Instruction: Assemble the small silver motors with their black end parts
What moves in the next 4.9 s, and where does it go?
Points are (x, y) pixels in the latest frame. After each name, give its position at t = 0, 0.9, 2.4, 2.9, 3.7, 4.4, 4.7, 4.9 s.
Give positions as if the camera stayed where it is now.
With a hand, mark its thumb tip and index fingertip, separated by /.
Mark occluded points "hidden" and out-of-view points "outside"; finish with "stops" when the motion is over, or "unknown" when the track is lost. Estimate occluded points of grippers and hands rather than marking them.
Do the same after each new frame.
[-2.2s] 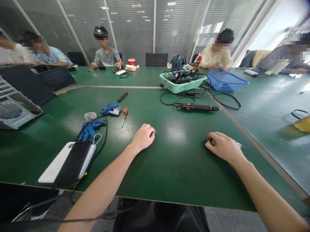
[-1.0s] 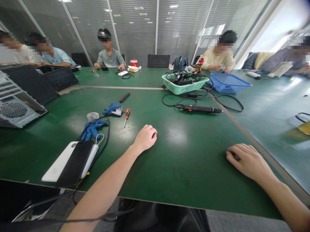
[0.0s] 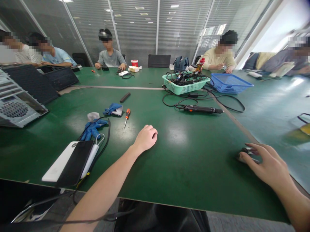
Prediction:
long silver motor: (250, 152) (235, 154) (174, 143) (173, 139) (174, 146) stops
left hand: (155, 135)/(157, 137) (156, 135)/(157, 137) (163, 140)/(165, 140) (162, 138)/(164, 139) (163, 141)/(165, 141) (166, 147)/(167, 145) stops
right hand: (243, 155)/(247, 146) (227, 157)/(228, 145) (175, 147)/(173, 143) (173, 144)/(171, 131) (174, 150)/(175, 146) stops

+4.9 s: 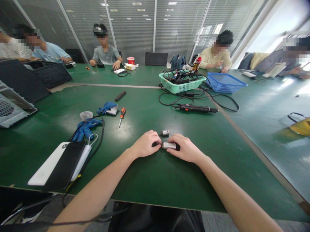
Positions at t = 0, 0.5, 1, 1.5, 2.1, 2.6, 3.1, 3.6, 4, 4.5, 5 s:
left hand: (160, 146)/(160, 146) (159, 146)/(159, 146) (157, 146)/(157, 146) (157, 149)/(157, 148) (157, 150)/(157, 147) (153, 135)/(154, 134) (157, 130)/(159, 129) (163, 126)/(164, 128) (150, 117)/(150, 120) (137, 114)/(137, 115) (159, 135)/(161, 132)
right hand: (169, 150)/(169, 144) (170, 149)/(169, 144) (172, 150)/(170, 145) (173, 151)/(171, 145) (173, 151)/(171, 145) (171, 136)/(167, 130) (168, 133)/(167, 129) (168, 133)/(166, 129) (168, 133)/(167, 129) (168, 133)/(167, 129) (169, 136)/(167, 133)

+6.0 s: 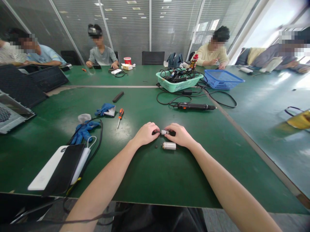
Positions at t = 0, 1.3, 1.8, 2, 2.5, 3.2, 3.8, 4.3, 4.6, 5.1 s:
long silver motor: (169, 146) (169, 146) (169, 146) (169, 146) (169, 146) (169, 146) (171, 146) (172, 146) (206, 138) (221, 140)
small black end part: (160, 133) (154, 132) stops
left hand: (159, 134)/(159, 133) (153, 133)/(153, 133) (151, 133)/(153, 132) (150, 132)/(152, 132) (147, 123)/(144, 129) stops
right hand: (167, 135)/(165, 132) (167, 135)/(165, 131) (167, 135)/(165, 131) (167, 134)/(165, 130) (173, 128)/(174, 132) (161, 148)/(158, 143) (156, 149)/(156, 148) (169, 146)/(168, 146) (200, 138)/(200, 138) (213, 140)/(213, 138)

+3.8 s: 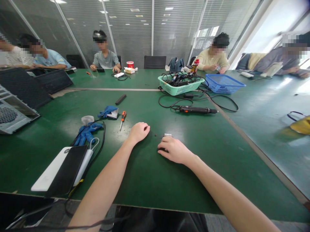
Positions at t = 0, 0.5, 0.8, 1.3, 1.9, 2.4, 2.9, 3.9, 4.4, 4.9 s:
long silver motor: (173, 149) (175, 149) (209, 142) (223, 143) (225, 143) (224, 144) (230, 147) stops
short silver motor: (168, 135) (168, 135) (168, 135) (168, 135) (168, 135) (168, 135) (164, 136) (161, 137) (186, 137) (208, 137)
right hand: (159, 151)/(159, 150) (172, 148)/(171, 149) (203, 142)/(202, 141) (216, 143)/(216, 142) (220, 144)/(219, 143) (216, 142)/(214, 138) (162, 139)/(159, 133) (158, 138)/(158, 138) (178, 138)/(177, 138) (203, 136)/(203, 135)

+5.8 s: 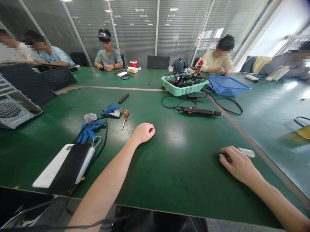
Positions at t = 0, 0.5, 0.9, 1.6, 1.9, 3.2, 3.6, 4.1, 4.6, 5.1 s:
long silver motor: (247, 153) (247, 153) (247, 153) (247, 153) (247, 153) hidden hidden (173, 137) (173, 135) (172, 133)
short silver motor: (228, 159) (233, 162) (235, 163) (236, 165) (234, 166) (232, 158) (177, 148) (169, 145) (168, 142) (169, 143)
left hand: (153, 130)/(153, 133) (153, 130)/(153, 133) (154, 130)/(153, 133) (153, 130)/(153, 133) (154, 130)/(152, 133) (153, 130)/(152, 133) (153, 130)/(152, 133) (160, 135)/(159, 137) (163, 141)/(163, 141) (164, 145)/(164, 144)
right hand: (220, 156)/(221, 155) (225, 161)/(225, 159) (227, 163)/(227, 161) (228, 166)/(229, 165) (226, 165)/(226, 163) (223, 158)/(220, 145) (174, 151)/(172, 139) (179, 141)/(171, 131) (175, 138)/(173, 132) (175, 137)/(173, 130)

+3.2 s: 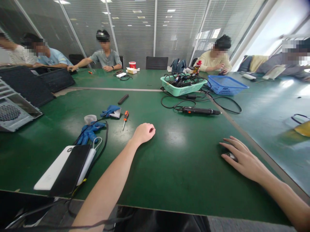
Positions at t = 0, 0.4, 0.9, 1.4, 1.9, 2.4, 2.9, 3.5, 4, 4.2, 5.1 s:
short silver motor: (232, 156) (178, 147) (170, 145) (168, 141) (170, 142) (170, 144) (173, 146) stops
left hand: (154, 130)/(153, 133) (154, 130)/(153, 133) (161, 135)/(160, 137) (163, 141)/(164, 141) (165, 145)/(165, 144) (160, 139)/(160, 139) (159, 136)/(158, 138) (157, 134)/(156, 136) (157, 134)/(156, 136) (157, 134)/(157, 136) (167, 148)/(167, 148)
right hand: (224, 157)/(220, 143) (175, 151)/(173, 139) (180, 140)/(171, 131) (176, 137)/(173, 132) (175, 136)/(173, 130) (172, 148)/(168, 143) (176, 150)/(172, 143) (180, 136)/(178, 132) (176, 136)/(173, 129) (176, 136)/(173, 128) (177, 151)/(175, 145)

